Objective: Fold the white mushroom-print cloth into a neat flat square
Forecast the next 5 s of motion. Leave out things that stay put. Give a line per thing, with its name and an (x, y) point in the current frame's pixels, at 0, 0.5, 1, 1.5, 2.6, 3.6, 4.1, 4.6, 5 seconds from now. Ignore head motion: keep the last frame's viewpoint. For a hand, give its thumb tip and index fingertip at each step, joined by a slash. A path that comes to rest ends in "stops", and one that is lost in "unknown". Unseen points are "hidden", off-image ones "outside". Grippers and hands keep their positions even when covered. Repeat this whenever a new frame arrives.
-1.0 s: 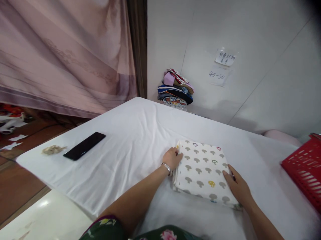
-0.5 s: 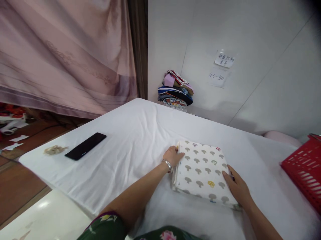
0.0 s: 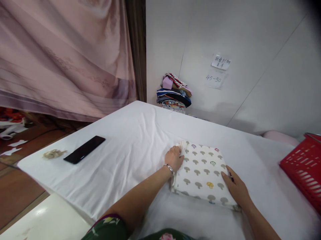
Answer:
left hand: (181, 156)/(180, 153) (184, 151)/(179, 149) (180, 150)/(178, 149) (180, 150)/(177, 145) (174, 172)/(175, 169) (176, 170)/(176, 170) (177, 167)/(176, 170) (176, 174)/(176, 171) (175, 174)/(176, 168)

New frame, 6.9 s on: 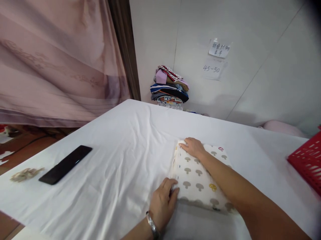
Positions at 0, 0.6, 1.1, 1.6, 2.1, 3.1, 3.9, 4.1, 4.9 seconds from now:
left hand: (175, 191)/(178, 186) (175, 190)/(178, 186) (176, 191)/(178, 187) (175, 190)/(179, 187) (177, 191)/(178, 185) (179, 191)/(180, 188) (180, 191)/(180, 188) (180, 190)/(180, 188) (177, 194)/(188, 185)
right hand: (181, 144)/(186, 146) (181, 140)/(185, 145) (180, 142)/(185, 146) (181, 142)/(185, 144) (180, 141)/(185, 144) (168, 161)/(169, 149) (181, 164)/(181, 152) (189, 185)/(186, 168) (240, 213)/(235, 192)

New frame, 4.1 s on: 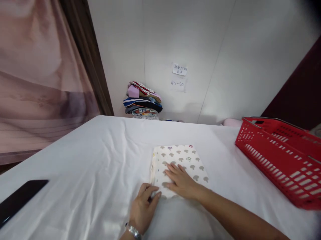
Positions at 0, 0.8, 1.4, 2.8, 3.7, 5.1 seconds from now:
white mushroom-print cloth: (178, 169) (180, 170) (180, 170) (187, 175) stops
left hand: (159, 193)/(159, 191) (157, 197)/(165, 185) (155, 197)/(168, 184) (166, 180)/(157, 168) (163, 165)/(156, 156) (158, 175)/(158, 170)
right hand: (166, 185)/(164, 171) (209, 194)/(204, 179) (210, 191)/(201, 179) (207, 171)/(207, 161) (194, 156)/(197, 149) (170, 201)/(163, 190)

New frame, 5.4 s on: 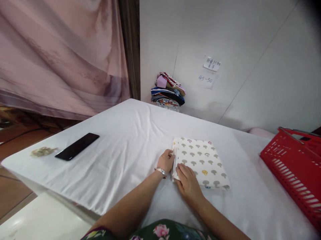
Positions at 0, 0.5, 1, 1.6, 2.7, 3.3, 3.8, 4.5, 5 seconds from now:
white mushroom-print cloth: (198, 161) (199, 161) (199, 161) (199, 161) (199, 160) (196, 161) (197, 161) (210, 139) (228, 205)
left hand: (173, 156)/(173, 153) (181, 150)/(176, 151) (179, 147)/(176, 151) (180, 142)/(175, 144) (176, 140)/(174, 138) (179, 141)/(172, 138) (180, 144)/(173, 141) (187, 135)/(185, 128) (183, 185)/(186, 157)
right hand: (179, 178)/(175, 169) (176, 183)/(172, 170) (174, 186)/(169, 174) (173, 187)/(168, 174) (175, 194)/(168, 181) (214, 152)/(217, 148) (212, 141)/(210, 134) (240, 137)/(243, 116) unknown

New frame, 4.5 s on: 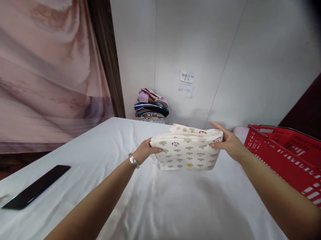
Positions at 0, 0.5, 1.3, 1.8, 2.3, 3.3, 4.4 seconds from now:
white mushroom-print cloth: (187, 150) (208, 221) (189, 135) (174, 167) stops
left hand: (163, 150)/(163, 142) (161, 209)/(165, 174) (158, 132)/(158, 125) (149, 191)/(159, 182) (154, 188)/(158, 181) (154, 183)/(156, 184) (153, 148)/(152, 146)

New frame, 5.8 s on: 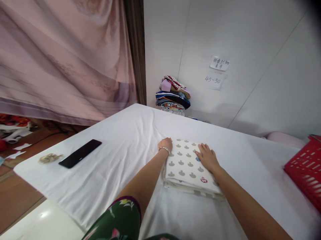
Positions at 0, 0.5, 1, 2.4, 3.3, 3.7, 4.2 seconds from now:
right hand: (198, 152)/(198, 145) (178, 151)/(180, 143) (178, 151)/(180, 143) (172, 150)/(173, 143) (172, 149)/(167, 151) (169, 151)/(163, 152) (168, 150)/(164, 153)

